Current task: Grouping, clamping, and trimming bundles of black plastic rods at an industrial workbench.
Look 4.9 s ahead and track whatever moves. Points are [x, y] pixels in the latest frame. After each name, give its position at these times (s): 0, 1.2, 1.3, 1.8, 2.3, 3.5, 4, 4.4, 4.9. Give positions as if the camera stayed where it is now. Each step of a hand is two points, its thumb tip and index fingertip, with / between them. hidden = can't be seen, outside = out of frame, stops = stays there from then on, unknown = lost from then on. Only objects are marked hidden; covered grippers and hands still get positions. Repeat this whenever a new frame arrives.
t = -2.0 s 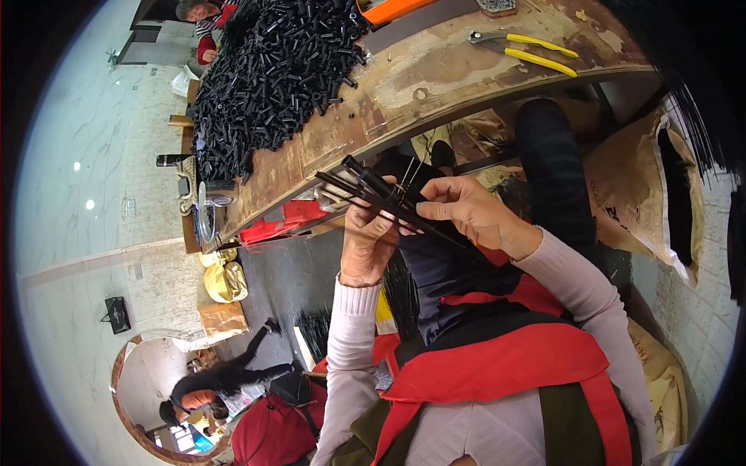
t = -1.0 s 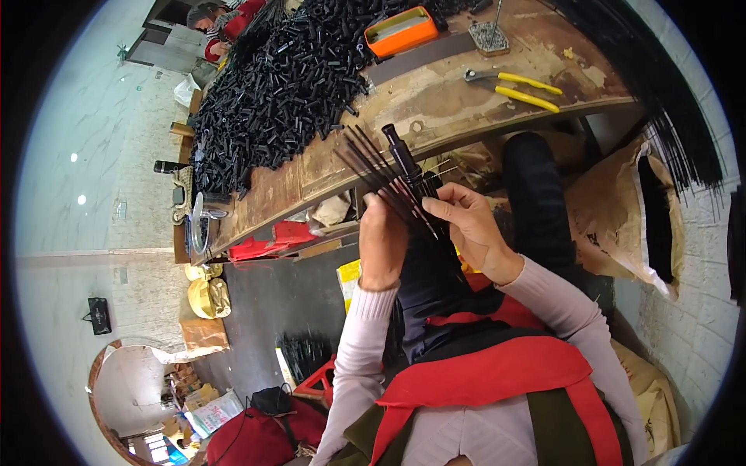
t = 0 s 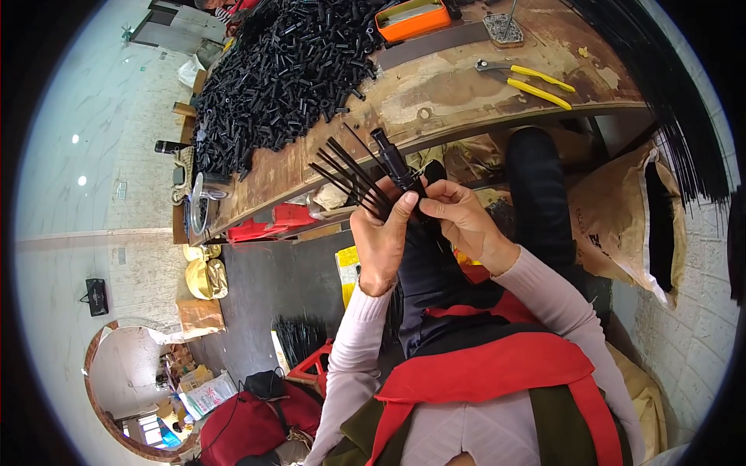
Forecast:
bundle of black rods with plastic hub: [408, 198] [390, 205] [389, 210] [381, 215] [388, 214] [439, 222] [465, 262] [454, 227] [440, 210]
yellow-handled cutting pliers: [527, 80] [527, 80] [527, 80] [527, 80] [527, 80] [512, 244] [530, 291] [524, 265] [518, 235]
left hand: [416, 193]/[408, 182] [411, 204]/[408, 186] [410, 210]/[415, 187] [402, 214]/[405, 199] [410, 209]/[425, 208] [464, 241]/[476, 220] [485, 286]/[500, 250] [480, 249]/[493, 218] [470, 229]/[487, 198]
right hand: [424, 203]/[423, 193] [418, 218]/[420, 210] [417, 223]/[419, 216] [410, 219]/[397, 207] [428, 233]/[420, 223] [507, 253]/[487, 226] [506, 329]/[506, 284] [520, 303]/[518, 289] [513, 271]/[509, 260]

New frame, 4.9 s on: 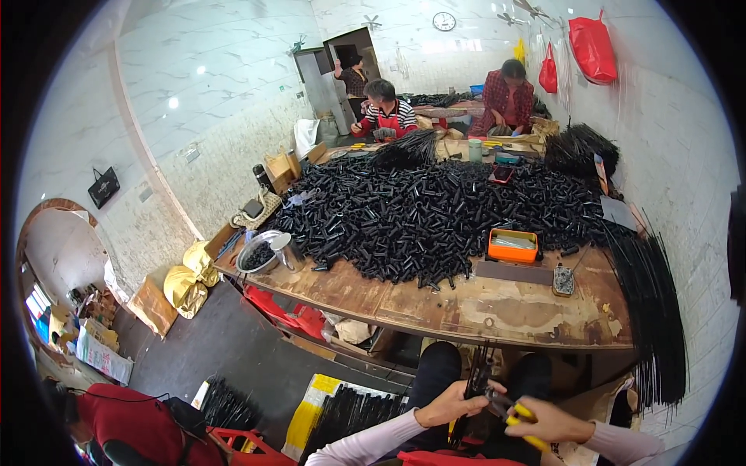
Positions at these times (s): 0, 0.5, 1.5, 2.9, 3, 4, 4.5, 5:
yellow-handled cutting pliers: [519, 417] [524, 401] [516, 417] [508, 396] stops
left hand: [492, 405]/[506, 391] [490, 399]/[500, 387] [475, 410]/[475, 407] [481, 386]/[478, 390] [482, 387]/[478, 389] [478, 389]/[485, 385] [488, 390]/[491, 389] [488, 385]/[492, 381]
right hand: [508, 437]/[503, 433] [517, 421]/[525, 387] [507, 418]/[516, 438] [505, 402]/[499, 400] [505, 401]/[499, 398] [481, 409]/[473, 391] [487, 408]/[486, 411] [488, 402]/[488, 404]

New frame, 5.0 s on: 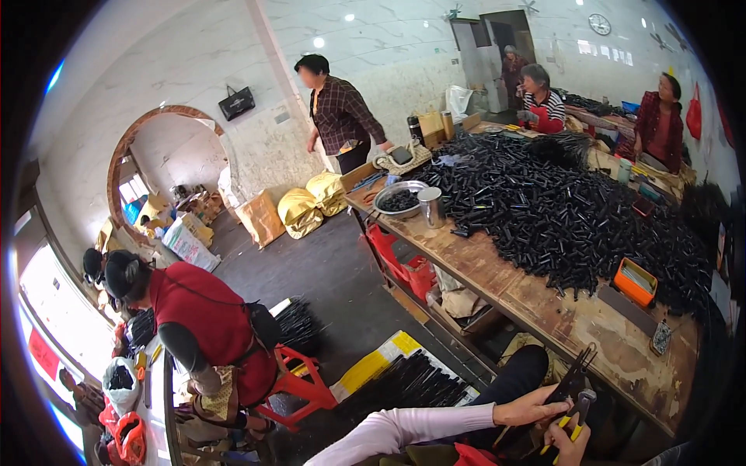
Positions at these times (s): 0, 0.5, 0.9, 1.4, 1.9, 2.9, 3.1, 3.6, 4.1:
bundle of black rods with plastic hub: [558, 396] [551, 395] [553, 396] [547, 398] [544, 420] [550, 421] [544, 405] [549, 398] [548, 396]
yellow-handled cutting pliers: [571, 426] [580, 422] [584, 421] [577, 423] outside outside [571, 434] stops
left hand: [566, 408]/[569, 406] [555, 407]/[557, 402] [559, 411]/[552, 411] [553, 417]/[549, 413] [544, 438]/[547, 430] [561, 439]/[569, 433] [551, 420]/[560, 410] [557, 418]/[564, 407] [558, 418]/[565, 406]
right hand: [558, 424]/[555, 427] [575, 428]/[588, 400] [582, 434]/[593, 400] [582, 433]/[591, 400] outside/[546, 454] outside/[554, 457] [564, 447]/[575, 423] [565, 451]/[580, 429] [558, 449]/[564, 441]

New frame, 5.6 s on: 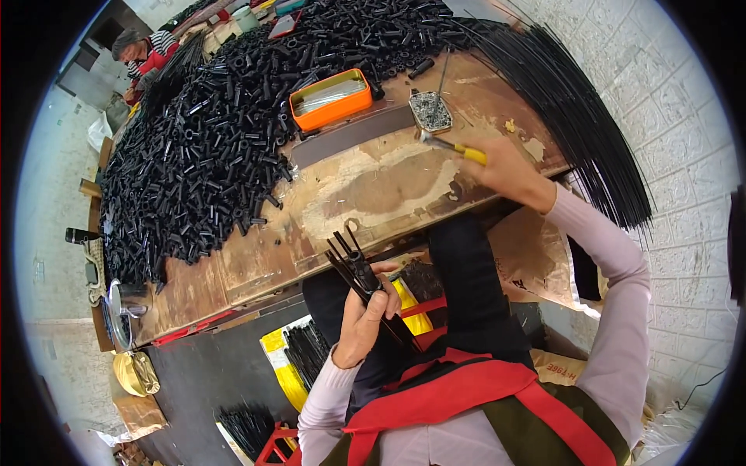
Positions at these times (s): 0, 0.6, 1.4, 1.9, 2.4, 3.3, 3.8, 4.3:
bundle of black rods with plastic hub: [369, 289] [360, 285] [359, 293] [364, 328] [366, 319] [366, 349] stops
yellow-handled cutting pliers: [464, 151] [487, 126] [485, 137] [512, 119] [458, 256] [408, 362] [410, 370] [446, 363]
left hand: [384, 292]/[392, 263] [374, 287]/[385, 271] [374, 302]/[387, 288] [386, 333]/[394, 315] [382, 323]/[393, 309] [354, 376]/[386, 302] [358, 376]/[383, 303] [342, 359]/[392, 313]
right hand: [459, 164]/[462, 155] [482, 144]/[486, 140] [491, 150]/[495, 142] [496, 128]/[496, 133] [438, 250]/[425, 241] [392, 340]/[387, 335] [389, 344]/[387, 335] [451, 353]/[457, 347]

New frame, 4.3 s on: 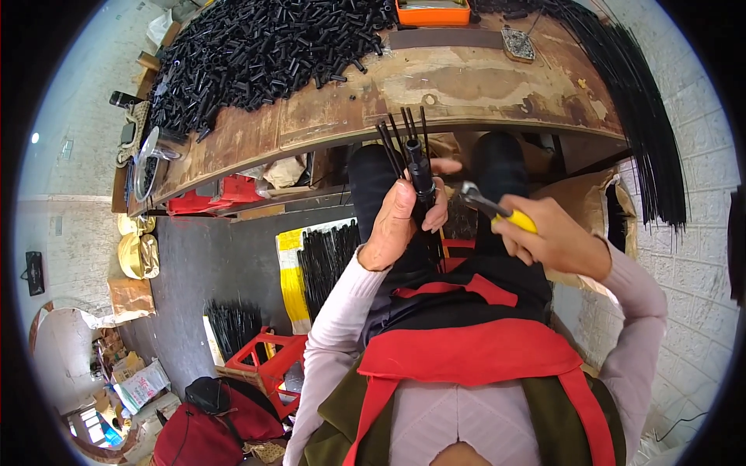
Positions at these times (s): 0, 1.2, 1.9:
bundle of black rods with plastic hub: [422, 186] [445, 178] [396, 179]
yellow-handled cutting pliers: [507, 214] [524, 189] [551, 90]
left hand: [400, 181]/[455, 170] [426, 174]/[466, 184] [229, 179]/[259, 152]
right hand: [500, 231]/[505, 233] [515, 212]/[510, 202] [480, 273]/[456, 235]

